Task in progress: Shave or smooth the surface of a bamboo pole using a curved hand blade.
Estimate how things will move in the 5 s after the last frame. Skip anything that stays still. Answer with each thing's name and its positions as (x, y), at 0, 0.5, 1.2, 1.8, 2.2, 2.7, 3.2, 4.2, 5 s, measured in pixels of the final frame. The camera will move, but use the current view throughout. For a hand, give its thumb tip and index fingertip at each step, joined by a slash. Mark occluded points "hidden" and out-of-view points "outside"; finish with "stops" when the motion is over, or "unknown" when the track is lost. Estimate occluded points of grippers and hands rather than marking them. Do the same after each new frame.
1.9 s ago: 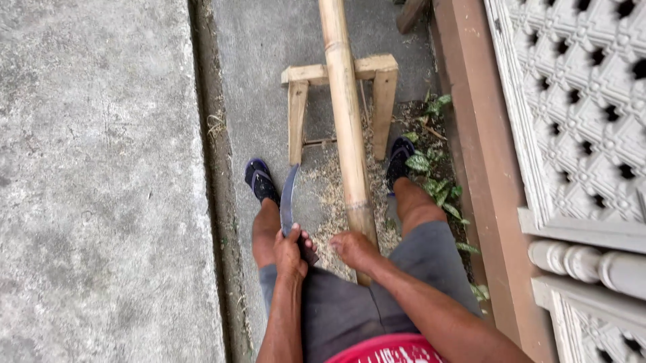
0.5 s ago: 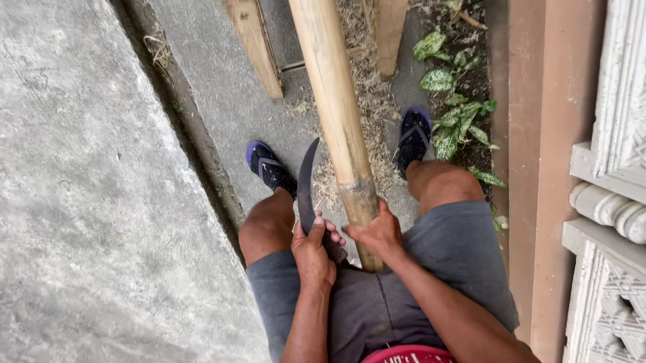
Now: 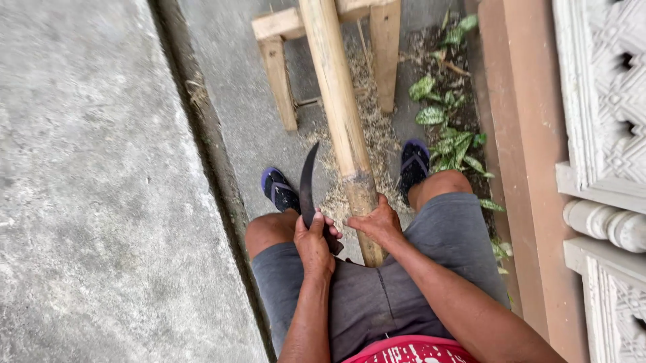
curved hand blade: (307, 199) (311, 209) (358, 235) (340, 181) (329, 120) (334, 157) (333, 171) (328, 143) (335, 152)
bamboo pole: (338, 106) (343, 114) (333, 126) stops
left hand: (318, 213)/(320, 211) (314, 225)/(319, 227) (351, 251)/(348, 255) (331, 192)/(328, 195) (313, 131)/(311, 125) (318, 167)/(318, 165) (312, 179)/(317, 181) (307, 154)/(311, 155) (313, 161)/(317, 163)
right hand: (348, 221)/(375, 193) (368, 231)/(374, 204) (397, 226)/(392, 216) (374, 175)/(370, 174) (367, 104)/(360, 104) (373, 142)/(364, 142) (369, 154)/(362, 162) (360, 122)/(360, 134) (368, 134)/(362, 142)

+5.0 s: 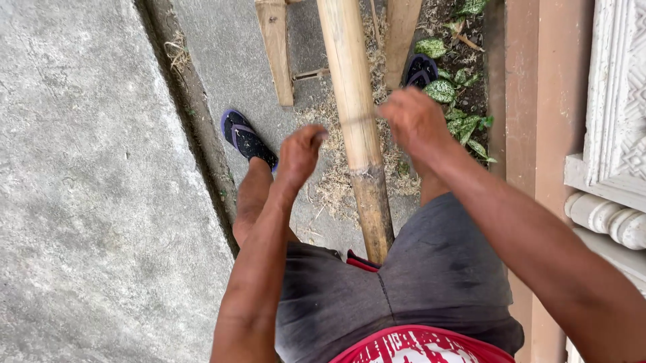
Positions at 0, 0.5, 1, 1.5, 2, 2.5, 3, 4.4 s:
curved hand blade: (348, 122) (354, 140) (343, 100) (347, 130) (345, 137) (333, 105) (341, 113) (357, 147)
left hand: (323, 132)/(326, 133) (331, 146)/(331, 150) (321, 117)/(318, 114) (326, 136)/(326, 138) (323, 147)/(324, 149) (313, 123)/(316, 121) (306, 121)/(315, 123) (341, 155)/(334, 164)
right hand: (387, 102)/(380, 111) (395, 124)/(392, 126) (385, 84)/(376, 88) (389, 108)/(380, 109) (388, 115)/(379, 115) (373, 88)/(370, 94) (384, 88)/(373, 101) (388, 132)/(393, 138)

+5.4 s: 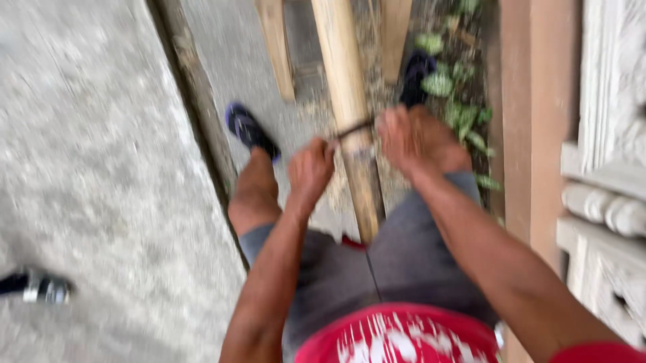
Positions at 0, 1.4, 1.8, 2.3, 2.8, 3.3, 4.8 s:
curved hand blade: (350, 131) (345, 141) (346, 156) (351, 146) (361, 173) (324, 142) (269, 143)
bamboo pole: (347, 89) (347, 89) (347, 89) (347, 89) (347, 89) (347, 89) (331, 57)
left hand: (338, 157)/(324, 169) (328, 157)/(321, 160) (330, 149)/(323, 154) (336, 167)/(326, 167) (339, 171)/(333, 174) (313, 156)/(318, 167) (276, 154)/(280, 160)
right hand: (383, 152)/(381, 144) (367, 119)/(374, 116) (372, 141)/(382, 140) (373, 125)/(382, 121) (464, 177)/(482, 154) (437, 186)/(461, 158) outside

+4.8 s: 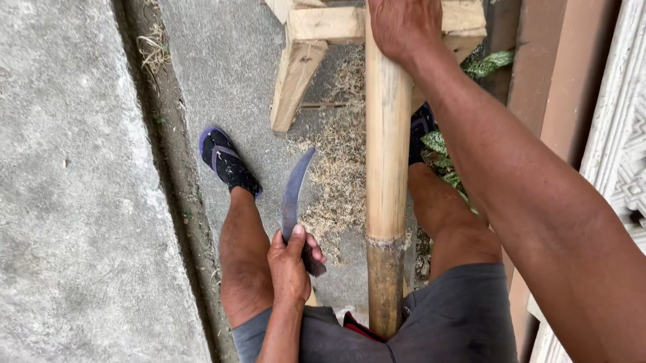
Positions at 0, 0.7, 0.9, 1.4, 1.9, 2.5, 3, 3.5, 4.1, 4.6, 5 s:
curved hand blade: (291, 210) (284, 248) (299, 292) (297, 355) (336, 346) (338, 318) (337, 290) (358, 222) (392, 194) (372, 144) (371, 69)
bamboo pole: (388, 131) (390, 126) (393, 106) (398, 119) (423, 141) (406, 129) (376, 144) (381, 135) (391, 138) (382, 142) (370, 118)
left hand: (299, 225)/(302, 232) (301, 263)/(300, 265) (316, 310)/(315, 309) outside/(317, 361) outside/(348, 357) (346, 337)/(345, 322) (347, 316)/(347, 300) (354, 250)/(358, 253) (376, 196)/(367, 192) (357, 163)/(348, 165) (359, 94)/(344, 96)
right hand: outside/(380, 0) (373, 269)/(418, 227) (372, 275)/(413, 242) (400, 267)/(391, 258) (409, 295)/(413, 265) (392, 285)/(417, 248) (378, 294)/(377, 252) (379, 271)/(408, 236) (380, 269)/(416, 240) (378, 272)/(415, 245) (373, 271)/(408, 241)

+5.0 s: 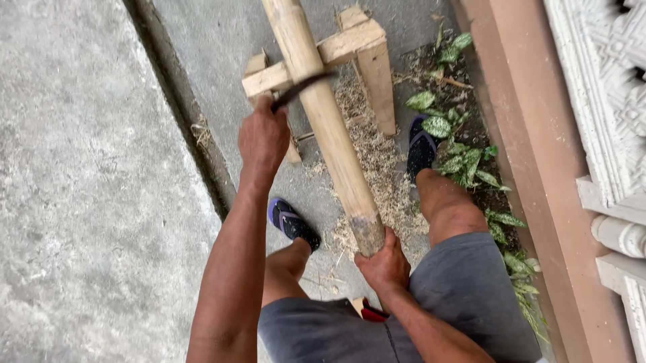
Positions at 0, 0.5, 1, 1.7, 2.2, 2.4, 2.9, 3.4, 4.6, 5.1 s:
curved hand blade: (294, 91) (298, 86) (321, 116) (323, 126) (323, 160) (319, 153) (325, 134) (334, 117) (267, 211) (271, 225)
bamboo pole: (329, 126) (330, 130) (335, 132) (334, 139) (341, 130) (339, 122) (337, 105) (351, 101) (360, 128) (342, 152)
left hand: (288, 112)/(282, 117) (286, 104)/(280, 109) (301, 126)/(299, 130) (305, 126)/(297, 133) (328, 178)/(337, 175) (330, 167)/(341, 157) (342, 154)/(353, 144) (348, 135)/(359, 131) (275, 222)/(277, 225) (284, 238)/(286, 240)
right hand: (357, 258)/(388, 226) (359, 260)/(389, 230) (358, 258)/(388, 228) (359, 261)/(387, 230) (363, 256)/(395, 235) (373, 253)/(391, 234) (367, 260)/(388, 234) (364, 263)/(389, 233) (311, 42)/(321, 40) (344, 205)/(371, 152)

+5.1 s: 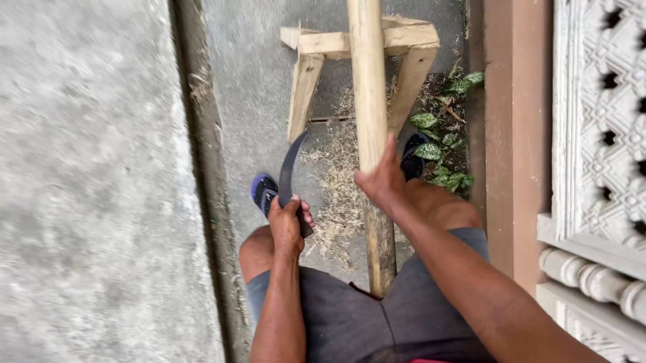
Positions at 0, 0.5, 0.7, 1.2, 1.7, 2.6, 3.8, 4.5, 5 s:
curved hand blade: (286, 182) (311, 237) (315, 236) (319, 248) (318, 240) (311, 224) (375, 99) (368, 117) (301, 194)
bamboo pole: (371, 126) (359, 85) (366, 82) (371, 74) (366, 81) (358, 114) (354, 128) (352, 132) (369, 143)
left hand: (296, 196)/(297, 199) (324, 259)/(322, 258) (324, 254)/(322, 252) (328, 263)/(326, 259) (329, 260)/(327, 256) (317, 243)/(322, 242) (356, 120)/(363, 102) (352, 139)/(362, 127) (298, 221)/(300, 217)
right hand: (359, 176)/(398, 131) (364, 229)/(392, 199) (362, 231)/(371, 210) (374, 237)/(383, 218) (372, 231)/(381, 212) (349, 233)/(376, 216) (348, 221)/(382, 195) (348, 223)/(382, 198) (355, 221)/(385, 198)

